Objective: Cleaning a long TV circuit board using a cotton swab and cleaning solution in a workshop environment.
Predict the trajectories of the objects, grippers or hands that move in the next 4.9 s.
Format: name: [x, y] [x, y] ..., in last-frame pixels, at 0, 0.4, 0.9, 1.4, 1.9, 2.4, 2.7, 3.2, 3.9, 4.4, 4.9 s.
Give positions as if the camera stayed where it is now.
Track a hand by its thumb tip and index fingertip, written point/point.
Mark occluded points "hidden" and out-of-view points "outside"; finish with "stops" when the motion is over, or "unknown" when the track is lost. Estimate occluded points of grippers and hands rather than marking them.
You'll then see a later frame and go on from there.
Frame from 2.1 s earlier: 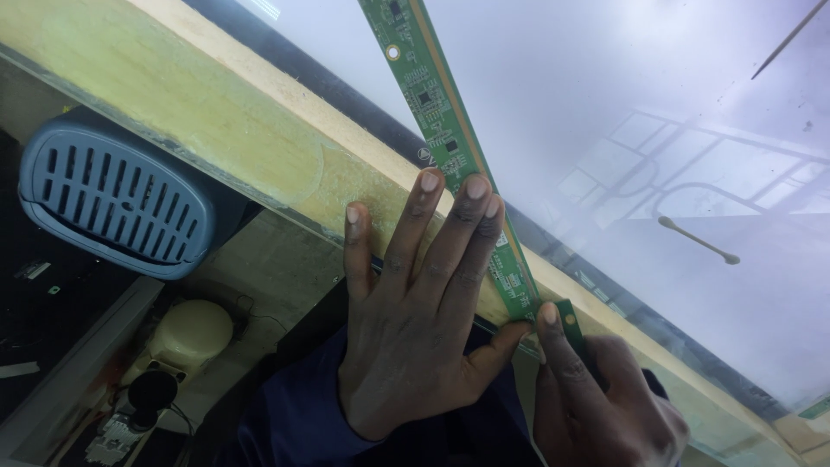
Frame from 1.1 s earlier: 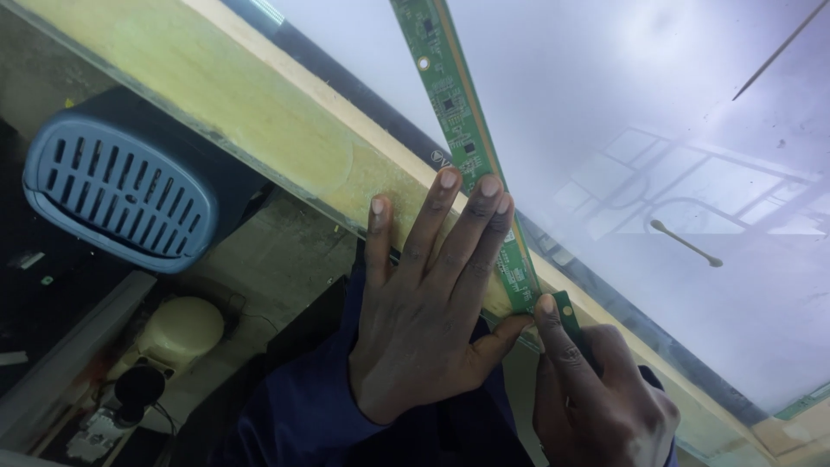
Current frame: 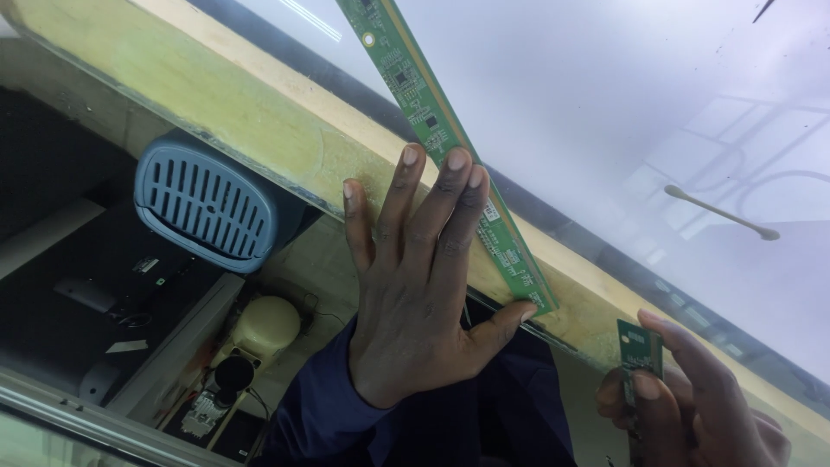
long green circuit board: [436, 117] [434, 121] [424, 113] [417, 111] [413, 101] [410, 102] [417, 97] [495, 180] [655, 387] [710, 421] [703, 427]
small green circuit board piece: [639, 355] [573, 327] [566, 307] [559, 301] [539, 271] [532, 259] [525, 239] [775, 381] outside outside outside
cotton swab: [721, 213] [721, 213] [721, 213] [721, 213] [721, 213] [721, 213] [721, 213] [721, 213] outside outside outside
left hand: [542, 305]/[481, 184] [543, 310]/[481, 185] [537, 303]/[474, 180] [524, 299]/[468, 176] [518, 294]/[465, 172] [508, 287]/[463, 172] [513, 290]/[465, 171] outside/[659, 418] [632, 350]/[550, 134] [701, 436]/[681, 306] [696, 435]/[688, 326]
right hand: [649, 367]/[643, 321] [567, 351]/[591, 305] [561, 329]/[544, 294] [542, 327]/[532, 291] [531, 306]/[521, 271] [522, 289]/[509, 251] [519, 268]/[509, 228] outside outside outside outside

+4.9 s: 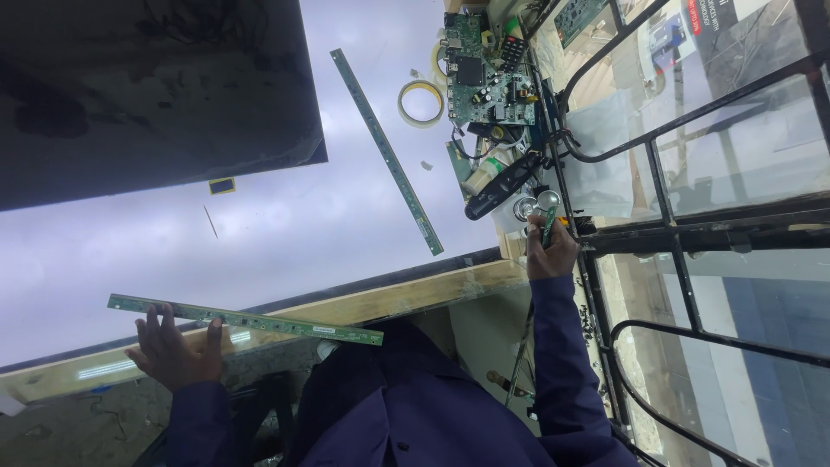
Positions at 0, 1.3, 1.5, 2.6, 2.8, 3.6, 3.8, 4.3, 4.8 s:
long green circuit board: [249, 320] [256, 325] [244, 332] [115, 325] [114, 324] [109, 324] [111, 324] stops
small green circuit board piece: [549, 226] [548, 229] [523, 238] [148, 291] [147, 293] [128, 288] [124, 290] [146, 293] [155, 292]
cotton swab: [532, 221] hidden hidden [171, 302] [171, 303] [155, 299] [151, 299] [169, 303] [176, 303]
left hand: [216, 322]/[165, 308] [218, 323]/[165, 310] [210, 328]/[155, 318] [142, 318]/[79, 325] [140, 318]/[81, 324] [127, 320]/[88, 321] [132, 319]/[87, 322] [135, 316]/[86, 321] [137, 315]/[89, 321]
right hand: [536, 230]/[529, 220] [535, 226]/[537, 228] [503, 240]/[501, 238] [146, 303]/[144, 303] [145, 304]/[145, 304] [126, 301]/[127, 301] [122, 303]/[123, 302] [141, 305]/[145, 304] [149, 301]/[156, 304]

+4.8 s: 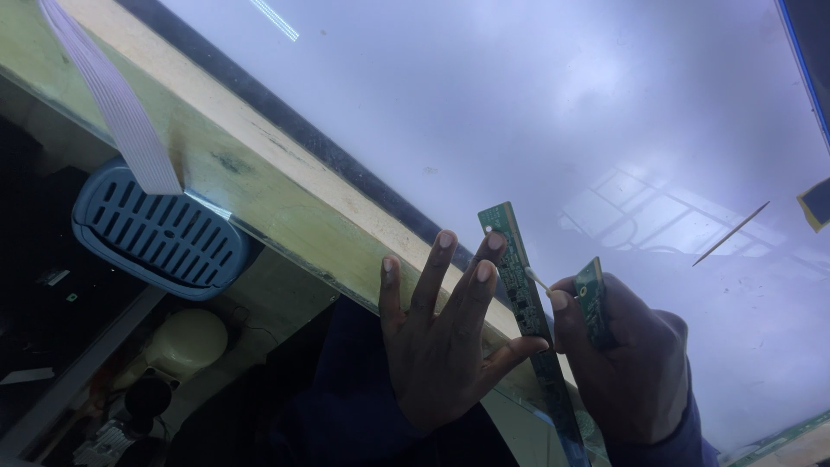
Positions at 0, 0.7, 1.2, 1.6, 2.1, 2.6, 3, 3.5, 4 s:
long green circuit board: [533, 327] [607, 381] [608, 395] [609, 409] [611, 429] [527, 350] [524, 342] [532, 345] [564, 363]
small green circuit board piece: [593, 301] outside outside outside outside [582, 333] [579, 326] [576, 290] [592, 287]
cotton swab: [541, 283] outside outside outside [625, 409] [536, 304] [535, 300] [526, 269] [545, 265]
left hand: [553, 339]/[487, 269] [599, 378]/[540, 294] unknown
right hand: [562, 297]/[558, 303] outside outside outside [642, 454]/[635, 420] [550, 321]/[545, 310] [545, 315]/[543, 312] [546, 287]/[539, 284] [564, 285]/[571, 294]

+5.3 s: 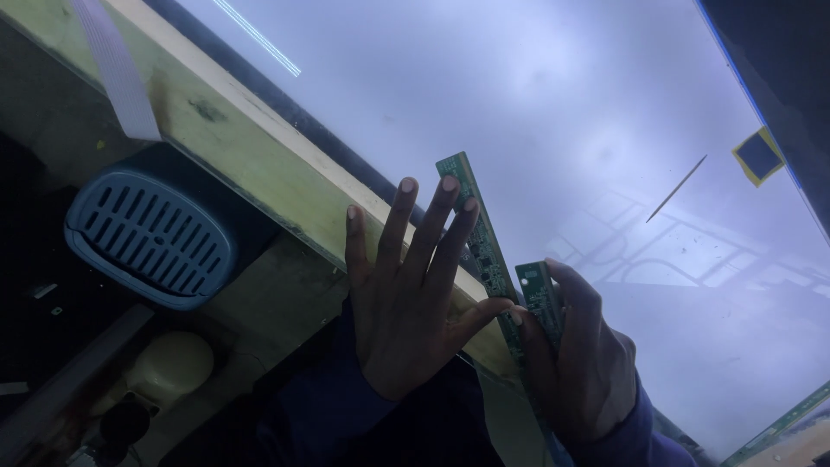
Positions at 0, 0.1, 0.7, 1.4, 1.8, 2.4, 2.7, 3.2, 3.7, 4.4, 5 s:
long green circuit board: [503, 298] [494, 289] [472, 259] [466, 246] [466, 247] [469, 245] stops
small green circuit board piece: [541, 302] [527, 272] [505, 240] [498, 232] [498, 228] [501, 233] [497, 213] [495, 202] stops
left hand: [524, 305]/[468, 199] [515, 298]/[456, 194] [504, 275]/[452, 185] [501, 262]/[452, 183] [502, 262]/[453, 181] [504, 261]/[454, 181] [504, 254]/[453, 178] [506, 257]/[456, 181] stops
right hand: [525, 311]/[561, 265] [515, 292]/[542, 246] [501, 268]/[490, 234] [488, 260]/[485, 223] [491, 255]/[484, 221] [493, 251]/[485, 216] [502, 239]/[480, 205] [503, 231]/[479, 197] [498, 221]/[476, 189] [502, 219]/[477, 185] [501, 216]/[476, 181]

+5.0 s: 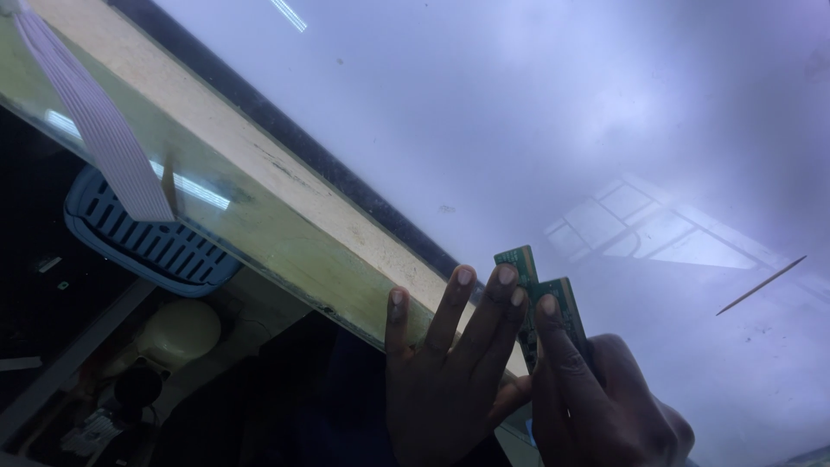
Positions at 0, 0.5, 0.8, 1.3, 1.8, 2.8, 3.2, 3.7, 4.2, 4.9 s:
long green circuit board: [529, 352] [536, 341] [535, 337] [537, 338] [540, 339] [551, 343] [550, 340] [549, 340] [546, 343] [538, 337]
small green circuit board piece: [564, 313] [573, 320] [571, 307] [573, 313] [577, 323] [586, 352] [582, 347] [581, 349] [582, 344] [575, 329]
right hand: [571, 332]/[548, 296] [579, 344]/[559, 299] [579, 344]/[562, 293] [584, 343]/[559, 296] [585, 350]/[566, 304] [582, 366]/[569, 330] [577, 367]/[567, 333] [584, 365]/[566, 329] [581, 358]/[564, 321] [580, 353]/[560, 310]

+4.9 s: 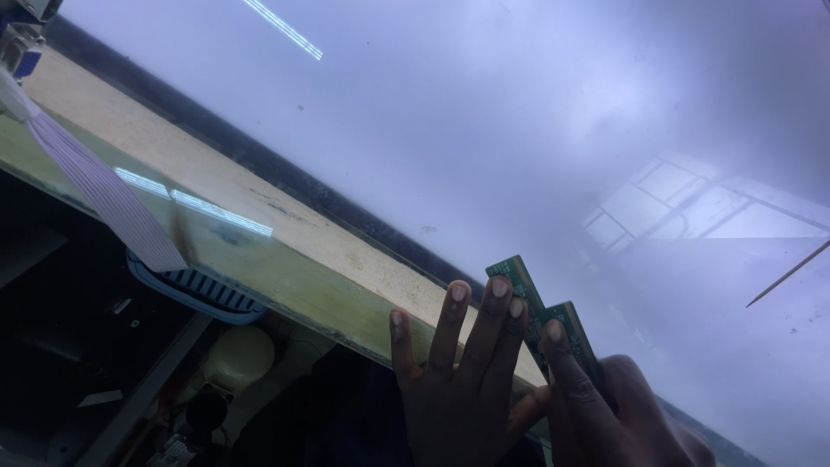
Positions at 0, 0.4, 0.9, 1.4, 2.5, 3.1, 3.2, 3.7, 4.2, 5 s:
long green circuit board: [536, 348] [536, 347] [536, 348] [541, 349] [555, 356] [546, 351] [543, 349] [535, 345] [537, 346] [548, 347]
small green circuit board piece: [575, 337] [574, 331] [573, 325] [578, 336] [593, 364] [585, 347] [579, 334] [572, 323] [572, 319] [585, 347]
left hand: [571, 379]/[518, 300] [568, 380]/[520, 300] [568, 380]/[522, 301] [574, 386]/[522, 301] [585, 392]/[526, 302] [579, 393]/[526, 303] [579, 391]/[525, 303] [566, 380]/[524, 299] [568, 382]/[524, 300] [582, 383]/[525, 302]
right hand: [584, 362]/[555, 319] [581, 349]/[555, 315] [579, 352]/[554, 310] [590, 362]/[561, 321] [599, 383]/[571, 342] [590, 365]/[567, 323] [587, 365]/[565, 319] [591, 354]/[560, 307] [592, 349]/[557, 302] [595, 370]/[568, 328]

